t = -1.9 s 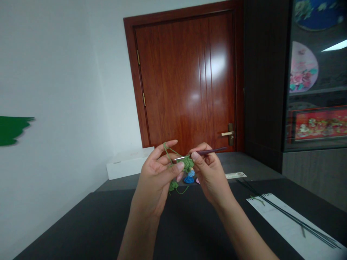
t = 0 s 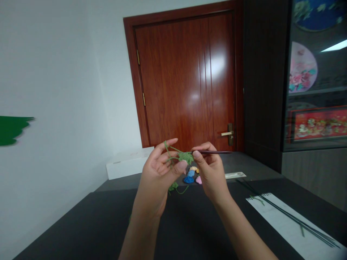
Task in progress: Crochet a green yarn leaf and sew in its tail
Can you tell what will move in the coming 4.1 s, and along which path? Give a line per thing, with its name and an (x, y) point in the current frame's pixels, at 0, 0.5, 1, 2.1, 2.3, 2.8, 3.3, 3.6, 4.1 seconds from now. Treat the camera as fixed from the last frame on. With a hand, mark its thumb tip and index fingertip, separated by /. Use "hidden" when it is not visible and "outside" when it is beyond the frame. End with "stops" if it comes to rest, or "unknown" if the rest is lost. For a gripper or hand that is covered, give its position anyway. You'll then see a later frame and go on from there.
crochet hook with dark red handle: (208, 152) (209, 157) (206, 158) (215, 156) (219, 151) (211, 149) (209, 149) (200, 151) (212, 155)
green crocheted leaf in progress: (186, 158) (183, 162) (189, 168) (190, 169) (188, 168) (188, 169) (188, 169) (188, 164) (187, 162)
left hand: (190, 160)/(177, 140) (189, 162)/(177, 142) (193, 166)/(181, 141) (192, 167)/(185, 141) (190, 168)/(183, 140) (190, 167)/(184, 141) (192, 168)/(185, 142) (191, 164)/(185, 144) (190, 161)/(181, 144)
right hand: (193, 151)/(195, 152) (191, 155)/(196, 157) (198, 158)/(200, 159) (203, 156)/(205, 159) (212, 152)/(212, 155) (209, 147)/(207, 153) (207, 147)/(205, 155) (197, 147)/(196, 154) (198, 150)/(197, 155)

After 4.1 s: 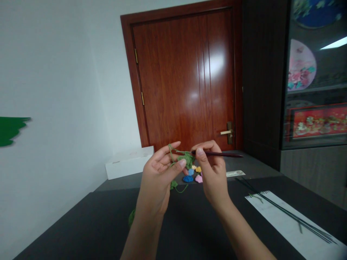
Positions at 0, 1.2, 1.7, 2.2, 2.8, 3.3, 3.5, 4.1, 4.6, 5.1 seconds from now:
crochet hook with dark red handle: (211, 154) (203, 152) (203, 151) (202, 152) (204, 150) (205, 151) (205, 151) (203, 151) (207, 153) (206, 153)
left hand: (189, 160)/(180, 143) (189, 162)/(183, 143) (189, 160)/(182, 142) (192, 162)/(174, 139) (191, 159)/(178, 140) stops
right hand: (198, 149)/(196, 154) (196, 149)/(196, 151) (196, 148)/(197, 150) (189, 149)/(192, 150) (195, 147)/(197, 149) (197, 146)/(200, 149) (197, 146)/(199, 149) (195, 146)/(198, 149) (196, 150)/(200, 151) (195, 152)/(199, 152)

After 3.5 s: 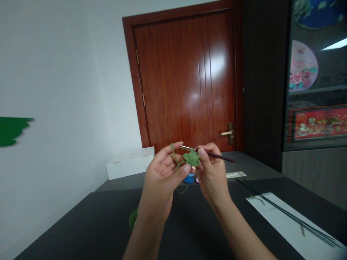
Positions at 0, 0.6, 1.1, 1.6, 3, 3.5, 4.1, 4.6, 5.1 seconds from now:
crochet hook with dark red handle: (208, 153) (205, 153) (210, 156) (209, 156) (211, 153) (214, 155) (212, 158) (222, 158) (207, 151)
green crocheted leaf in progress: (191, 159) (191, 159) (191, 162) (191, 162) (191, 174) (187, 165) (192, 171) (189, 166) (192, 168)
left hand: (193, 164)/(182, 144) (195, 165)/(183, 142) (190, 161)/(181, 143) (189, 161)/(181, 143) (194, 173)/(192, 145) (194, 164)/(183, 140) (197, 170)/(190, 142) (195, 166)/(185, 141) (197, 167)/(187, 143)
right hand: (199, 149)/(201, 151) (197, 148)/(200, 151) (198, 152)/(202, 153) (197, 154)/(201, 155) (216, 147)/(213, 156) (194, 153)/(200, 156) (198, 156)/(201, 159) (199, 156)/(200, 157) (201, 150)/(199, 151)

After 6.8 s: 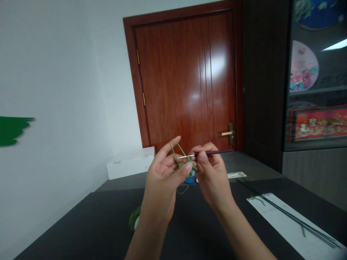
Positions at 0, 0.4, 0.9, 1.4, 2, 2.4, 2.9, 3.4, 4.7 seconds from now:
crochet hook with dark red handle: (205, 154) (212, 151) (218, 185) (203, 154) (209, 151) (213, 149) (215, 150) (216, 150) (205, 165)
left hand: (194, 163)/(179, 138) (194, 168)/(187, 145) (196, 167)/(188, 146) (191, 165)/(187, 147) (190, 162)/(184, 149) (192, 164)/(188, 151) (192, 165)/(187, 150) (191, 166)/(187, 151) (190, 162)/(184, 148)
right hand: (199, 151)/(200, 153) (211, 147)/(209, 155) (194, 166)/(194, 169) (199, 149)/(199, 159) (199, 150)/(198, 152) (209, 150)/(205, 151) (207, 152)/(206, 152) (209, 152)/(208, 152) (190, 160)/(193, 162)

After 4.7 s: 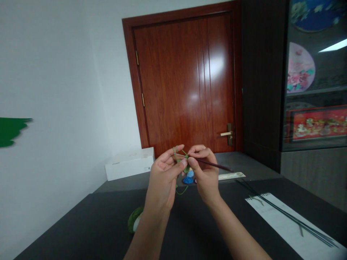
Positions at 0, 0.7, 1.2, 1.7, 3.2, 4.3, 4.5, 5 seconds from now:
crochet hook with dark red handle: (204, 162) (215, 150) (200, 152) (201, 152) (199, 153) (208, 152) (211, 154) (208, 151)
left hand: (190, 160)/(184, 146) (191, 161)/(184, 144) (191, 160)/(186, 148) (189, 159)/(183, 145) (191, 160)/(187, 147) (192, 159)/(179, 140) (195, 160)/(181, 141) (196, 165)/(185, 141)
right hand: (189, 158)/(193, 160) (209, 148)/(206, 153) (196, 147)/(194, 154) (196, 147)/(197, 157) (194, 147)/(195, 156) (195, 148)/(197, 151) stops

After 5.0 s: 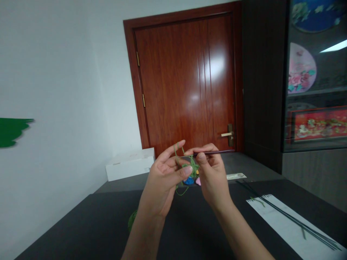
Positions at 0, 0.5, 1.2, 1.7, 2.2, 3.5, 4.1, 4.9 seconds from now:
crochet hook with dark red handle: (208, 153) (204, 152) (218, 147) (222, 157) (210, 183) (224, 193) (208, 151) (218, 183)
green crocheted leaf in progress: (190, 169) (191, 168) (190, 165) (186, 166) (185, 163) (192, 172) (192, 172) (189, 167)
left hand: (195, 168)/(184, 143) (195, 169)/(186, 145) (193, 165)/(188, 151) (190, 167)/(184, 153) (192, 166)/(185, 148) (196, 171)/(182, 169) (195, 170)/(184, 172) (195, 167)/(179, 166)
right hand: (196, 151)/(197, 153) (200, 151)/(199, 153) (208, 150)/(207, 152) (200, 161)/(198, 163) (192, 168)/(193, 172) (196, 171)/(194, 176) (204, 148)/(204, 160) (193, 167)/(193, 173)

